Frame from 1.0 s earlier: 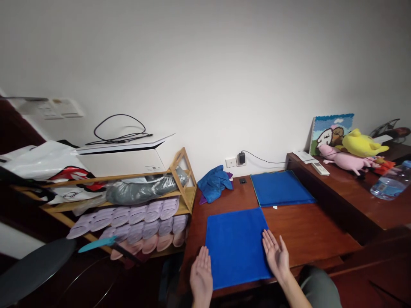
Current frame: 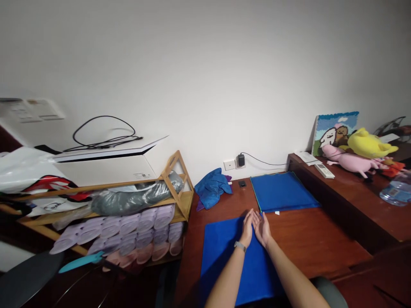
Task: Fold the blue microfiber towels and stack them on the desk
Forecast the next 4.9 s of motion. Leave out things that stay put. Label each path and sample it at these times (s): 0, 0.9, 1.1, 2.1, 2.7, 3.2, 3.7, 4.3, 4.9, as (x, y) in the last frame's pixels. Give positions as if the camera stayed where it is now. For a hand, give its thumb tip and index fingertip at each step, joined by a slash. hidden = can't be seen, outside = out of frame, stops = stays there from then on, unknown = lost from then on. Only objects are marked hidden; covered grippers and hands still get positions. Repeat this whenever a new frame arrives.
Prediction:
dark blue microfiber towel: (238, 255) (238, 259) (241, 257) (296, 230) (280, 179) (282, 192) stops
light blue microfiber towel: (213, 187) (213, 187) (213, 187) (213, 187) (213, 187) (213, 187) (213, 187) (210, 190) (233, 240)
left hand: (251, 215)/(251, 210) outside/(205, 294) outside/(203, 305) (250, 193)/(250, 194) (260, 191)/(261, 192) (259, 219)/(262, 212) (203, 237)/(206, 231) (203, 241)/(206, 232) (203, 233)/(208, 233)
right hand: (262, 212)/(256, 211) (280, 275)/(281, 269) (290, 303)/(288, 287) (327, 185)/(323, 184) (313, 183)/(308, 179) (309, 212)/(309, 204) (243, 211)/(241, 212) (222, 185)/(224, 187) (224, 195)/(225, 195)

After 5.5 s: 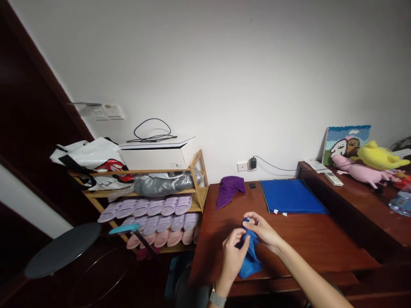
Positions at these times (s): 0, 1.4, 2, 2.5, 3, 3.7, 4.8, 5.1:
light blue microfiber towel: (250, 254) (261, 258) (259, 244) stops
left hand: (247, 236)/(246, 233) (145, 243)/(147, 235) (214, 222)/(215, 217) (213, 244)/(212, 232) (230, 224)/(230, 217) (224, 222)/(222, 214) (249, 239)/(250, 228) (206, 249)/(203, 237)
right hand: (244, 223)/(245, 217) (385, 240)/(380, 221) (299, 219)/(296, 215) (299, 244)/(297, 233) (274, 212)/(267, 212) (280, 215)/(277, 211) (266, 238)/(263, 227) (313, 238)/(313, 228)

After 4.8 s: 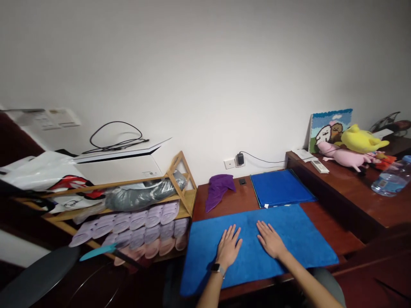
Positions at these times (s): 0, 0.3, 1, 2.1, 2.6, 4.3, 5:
light blue microfiber towel: (252, 246) (253, 245) (255, 245) (251, 247) (252, 245) (249, 243) (233, 252)
left hand: (241, 241)/(241, 228) (196, 258)/(193, 245) (197, 277)/(193, 260) (202, 234)/(198, 225) (214, 229)/(211, 219) unknown
right hand: (257, 237)/(255, 225) (304, 228)/(303, 218) (297, 241)/(293, 229) (294, 215)/(294, 207) (251, 229)/(248, 218) (301, 201)/(300, 204) (231, 197)/(227, 197)

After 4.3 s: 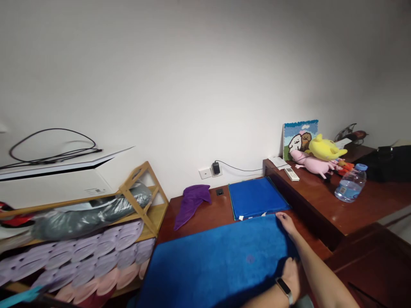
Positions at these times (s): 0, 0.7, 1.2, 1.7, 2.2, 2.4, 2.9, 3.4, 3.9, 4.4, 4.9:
light blue microfiber towel: (222, 265) (194, 284) (186, 291) (181, 296) (173, 288) (167, 279) (200, 264) (214, 275) (217, 275) (213, 277) (212, 279)
right hand: (276, 212)/(276, 215) (201, 213)/(197, 213) (162, 252)/(157, 254) (155, 255)/(152, 258) (164, 232)/(173, 227) (185, 215)/(192, 210) (232, 191)/(235, 186) (188, 224)/(188, 224) (241, 272)/(244, 254) (237, 270)/(239, 251) (241, 278)/(242, 258)

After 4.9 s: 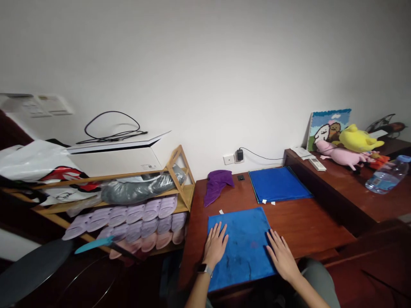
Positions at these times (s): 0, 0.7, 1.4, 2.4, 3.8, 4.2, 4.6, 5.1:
left hand: (227, 235)/(226, 224) (222, 230)/(222, 220) (222, 234)/(222, 223) (227, 209)/(234, 204) (237, 205)/(240, 201) (214, 213)/(214, 210) unknown
right hand: (267, 247)/(266, 233) (279, 258)/(277, 256) (276, 238)/(271, 237) (262, 203)/(253, 204) stops

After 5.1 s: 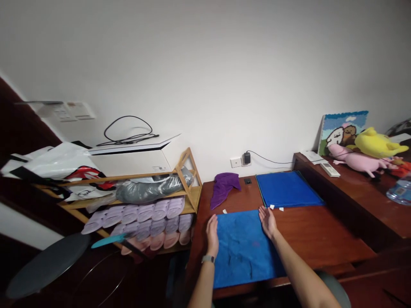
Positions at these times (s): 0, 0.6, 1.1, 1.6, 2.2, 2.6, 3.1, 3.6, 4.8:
left hand: (215, 220)/(216, 215) (212, 239)/(215, 233) (241, 263)/(241, 252) (234, 258)/(232, 243) (234, 242)/(232, 229) (227, 235)/(225, 223) (230, 225)/(226, 215) (232, 232)/(231, 220) (217, 233)/(215, 222)
right hand: (267, 207)/(263, 205) (278, 230)/(270, 226) (264, 259)/(263, 244) (260, 258)/(260, 241) (257, 238)/(257, 224) (261, 225)/(262, 214) (259, 219)/(261, 209) (249, 231)/(249, 218) (260, 225)/(263, 214)

